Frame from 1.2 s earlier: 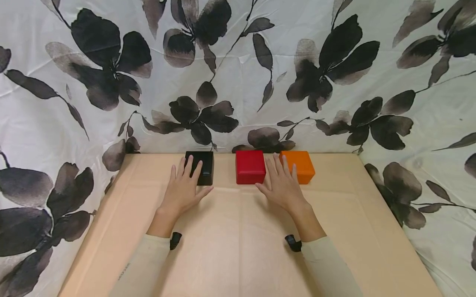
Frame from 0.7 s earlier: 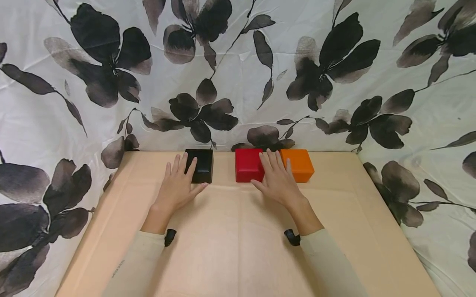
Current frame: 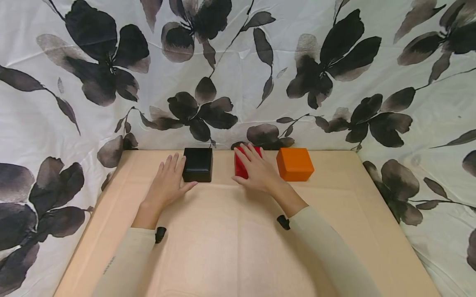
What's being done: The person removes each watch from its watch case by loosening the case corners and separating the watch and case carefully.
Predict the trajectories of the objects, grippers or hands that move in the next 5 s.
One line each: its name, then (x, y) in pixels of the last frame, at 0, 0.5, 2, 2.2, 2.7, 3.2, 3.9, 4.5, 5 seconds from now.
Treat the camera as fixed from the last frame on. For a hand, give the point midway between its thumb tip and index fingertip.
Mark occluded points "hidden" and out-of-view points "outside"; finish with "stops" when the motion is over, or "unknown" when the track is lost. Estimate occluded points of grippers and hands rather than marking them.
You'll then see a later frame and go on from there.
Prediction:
right hand: (240, 163) (221, 165) (207, 167) (207, 167) (206, 165) (206, 160) (207, 150) (208, 143) (207, 147)

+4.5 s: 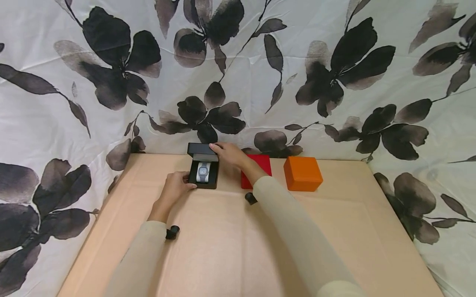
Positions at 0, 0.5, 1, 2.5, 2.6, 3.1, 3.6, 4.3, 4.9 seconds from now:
left hand: (199, 179) (199, 179) (199, 179) (200, 177) (200, 177) (198, 178) (199, 172) (203, 166) (206, 167)
right hand: (216, 145) (216, 150) (217, 144) (224, 153) (224, 156) (221, 167) stops

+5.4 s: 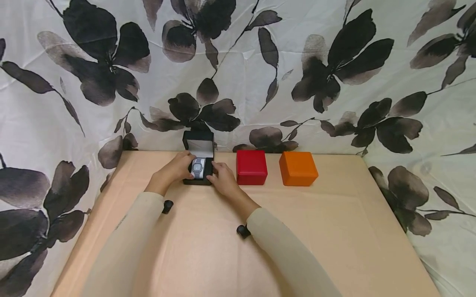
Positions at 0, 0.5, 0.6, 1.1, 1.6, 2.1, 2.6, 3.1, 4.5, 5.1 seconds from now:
light blue wristwatch: (197, 167) (197, 167) (198, 166) (198, 167) (197, 168) (199, 165) (206, 162) (219, 163) (238, 179) (239, 177)
white watch cushion: (198, 168) (198, 167) (198, 166) (198, 167) (198, 168) (199, 165) (205, 161) (218, 161) (236, 178) (236, 176)
left hand: (200, 167) (201, 166) (201, 166) (201, 166) (200, 167) (201, 165) (207, 162) (219, 162) (238, 179) (239, 177)
right hand: (215, 169) (215, 167) (215, 167) (215, 167) (214, 170) (216, 166) (221, 161) (227, 162) (241, 180) (239, 179)

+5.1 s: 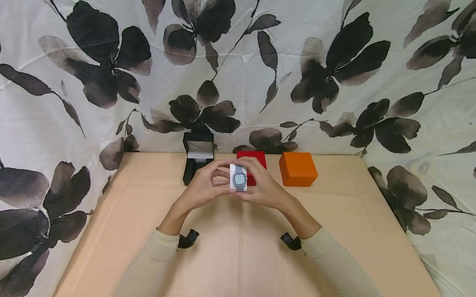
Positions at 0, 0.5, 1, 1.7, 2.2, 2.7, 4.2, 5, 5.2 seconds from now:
white watch cushion: (237, 177) (236, 177) (237, 176) (232, 179) (231, 179) (232, 179) (227, 176) (210, 168) (204, 165)
left hand: (240, 178) (239, 177) (239, 177) (235, 180) (233, 180) (234, 179) (229, 177) (211, 169) (205, 167)

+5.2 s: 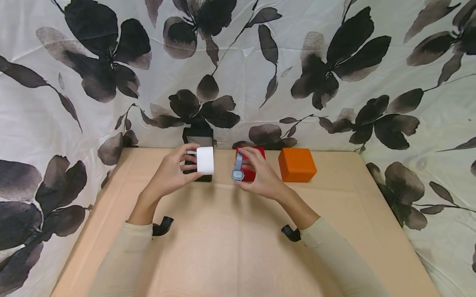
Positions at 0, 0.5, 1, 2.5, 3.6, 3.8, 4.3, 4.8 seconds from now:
light blue wristwatch: (237, 172) (230, 183) (226, 192) (223, 207) stops
white watch cushion: (205, 160) (202, 158) (200, 157) (196, 163) (196, 160) (196, 159) (195, 161) (198, 164)
left hand: (206, 163) (202, 160) (201, 159) (196, 164) (196, 161) (197, 161) (197, 162) (199, 164)
right hand: (242, 168) (235, 180) (231, 190) (226, 205) (219, 168) stops

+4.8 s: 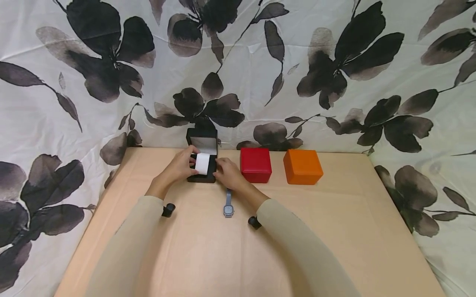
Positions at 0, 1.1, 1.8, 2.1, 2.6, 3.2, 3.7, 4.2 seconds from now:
left hand: (204, 163) (207, 162) (207, 160) (209, 157) (224, 161) (244, 168) (250, 171) (251, 173)
right hand: (220, 166) (220, 164) (222, 163) (228, 161) (252, 166) (265, 162) stops

